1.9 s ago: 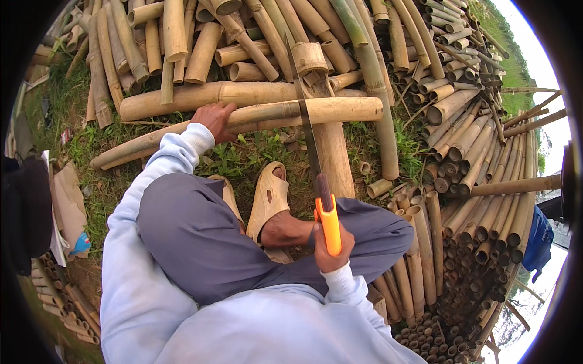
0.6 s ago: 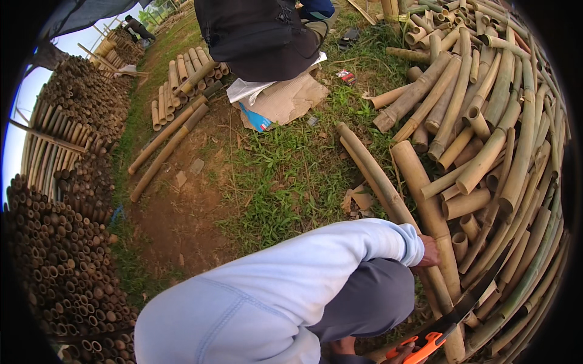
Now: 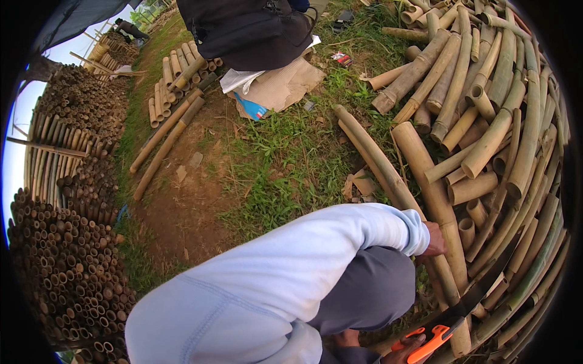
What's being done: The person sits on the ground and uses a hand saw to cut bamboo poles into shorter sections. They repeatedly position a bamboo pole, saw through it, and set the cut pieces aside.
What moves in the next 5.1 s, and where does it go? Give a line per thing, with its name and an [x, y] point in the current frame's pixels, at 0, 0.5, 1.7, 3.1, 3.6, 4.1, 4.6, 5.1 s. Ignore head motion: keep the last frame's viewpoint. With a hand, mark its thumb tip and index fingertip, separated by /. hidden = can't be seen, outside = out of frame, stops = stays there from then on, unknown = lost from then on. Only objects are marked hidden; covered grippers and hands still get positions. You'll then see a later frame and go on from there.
hand saw with orange handle: [465, 305] [428, 330] [451, 312] [378, 350] [446, 317] [407, 339] [398, 348] [423, 332]
thick tan bamboo pole: [419, 241] [423, 246] [425, 251] [424, 252] [426, 251] [425, 252] [422, 248] [400, 262]
thin greenish-tan bamboo stick: [401, 191] [406, 193] [413, 207] [411, 208] [414, 205] [412, 208] [416, 210] [401, 220]
left hand: [421, 258]/[435, 246] [423, 253]/[433, 244] [416, 252]/[437, 237] [414, 250]/[435, 236] [417, 250]/[439, 235] [416, 251]/[438, 236] [416, 256]/[433, 240] [394, 265]/[413, 253]
right hand: [423, 334]/[443, 332] [394, 351]/[404, 350] [410, 324]/[415, 324] outside/[352, 363] [402, 329]/[406, 332] [361, 356]/[372, 355] outside/[356, 363] [371, 354]/[366, 355]

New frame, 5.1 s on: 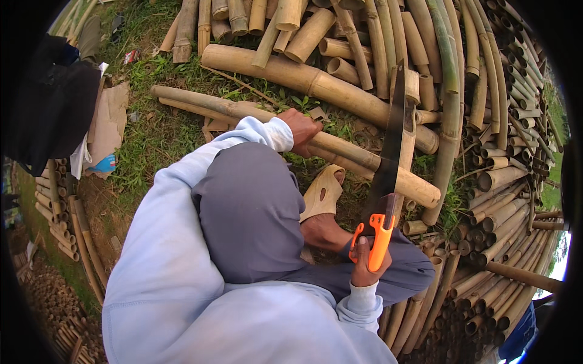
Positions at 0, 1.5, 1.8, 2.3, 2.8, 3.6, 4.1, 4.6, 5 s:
hand saw with orange handle: [386, 177] [383, 193] [393, 130] [390, 137] [392, 134] [389, 157] [389, 160] [385, 167] [380, 191]
thick tan bamboo pole: [305, 147] [319, 95] stops
thin greenish-tan bamboo stick: [269, 119] [273, 82] [277, 79] [276, 80] [279, 77] [279, 80] [280, 82] [281, 79] [277, 78]
left hand: [303, 154]/[308, 131] [313, 101]/[321, 78] [317, 100]/[323, 78] [315, 99]/[322, 77] [318, 99]/[322, 76] [317, 101]/[322, 77] [318, 100]/[323, 77] [316, 99]/[322, 77] [314, 99]/[316, 79]
right hand: [365, 236]/[363, 241] [368, 235]/[375, 224] [376, 184]/[378, 180] [372, 192]/[376, 189] [373, 189]/[376, 188] [374, 205]/[378, 200] [375, 206]/[381, 199] [373, 213]/[379, 205] [366, 233]/[376, 219]

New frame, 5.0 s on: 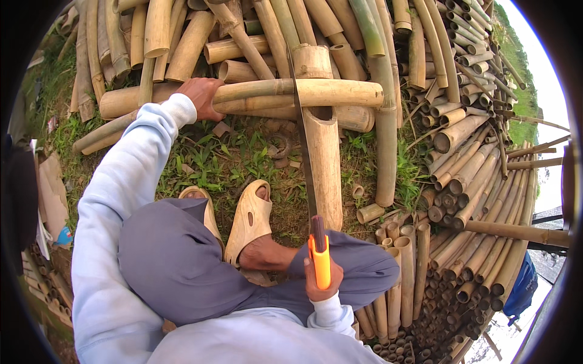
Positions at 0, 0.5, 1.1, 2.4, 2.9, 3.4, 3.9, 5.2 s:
hand saw with orange handle: [312, 200] [312, 192] [310, 128] [316, 196] [311, 205] [311, 206] [310, 208] [311, 143]
thin greenish-tan bamboo stick: [178, 103] [181, 102] [167, 106] [170, 146] stops
left hand: [221, 114]/[220, 89] [223, 116]/[226, 87] [233, 108]/[227, 77] [217, 112]/[214, 88] [215, 115]/[211, 90] [214, 116]/[213, 89] [210, 118]/[213, 89] [224, 112]/[223, 86]
right hand: [306, 249]/[313, 232] [305, 238]/[310, 228] [299, 191]/[303, 181] [309, 251]/[318, 236] [306, 252]/[313, 242] [306, 256]/[313, 244] [307, 257]/[314, 243] [302, 202]/[307, 200]

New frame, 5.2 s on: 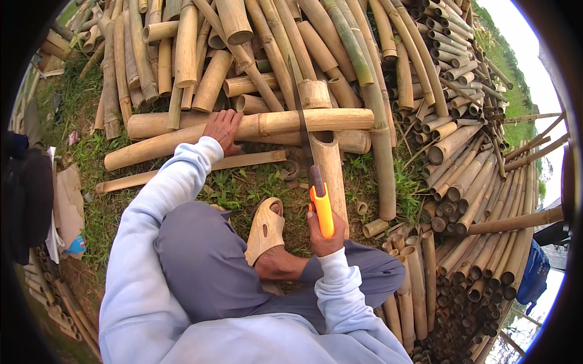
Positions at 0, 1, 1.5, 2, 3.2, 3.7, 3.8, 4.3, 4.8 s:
hand saw with orange handle: [312, 162] [314, 164] [308, 156] [312, 195] [311, 172] [306, 159] [309, 186] [305, 162] [306, 160]
right hand: [308, 213]/[312, 212] [310, 225]/[314, 225] [307, 221]/[311, 217] [311, 251]/[315, 243] [311, 226]/[313, 226] [305, 214]/[308, 217] [308, 240]/[311, 238] [300, 212]/[304, 212] [306, 212]/[310, 208]

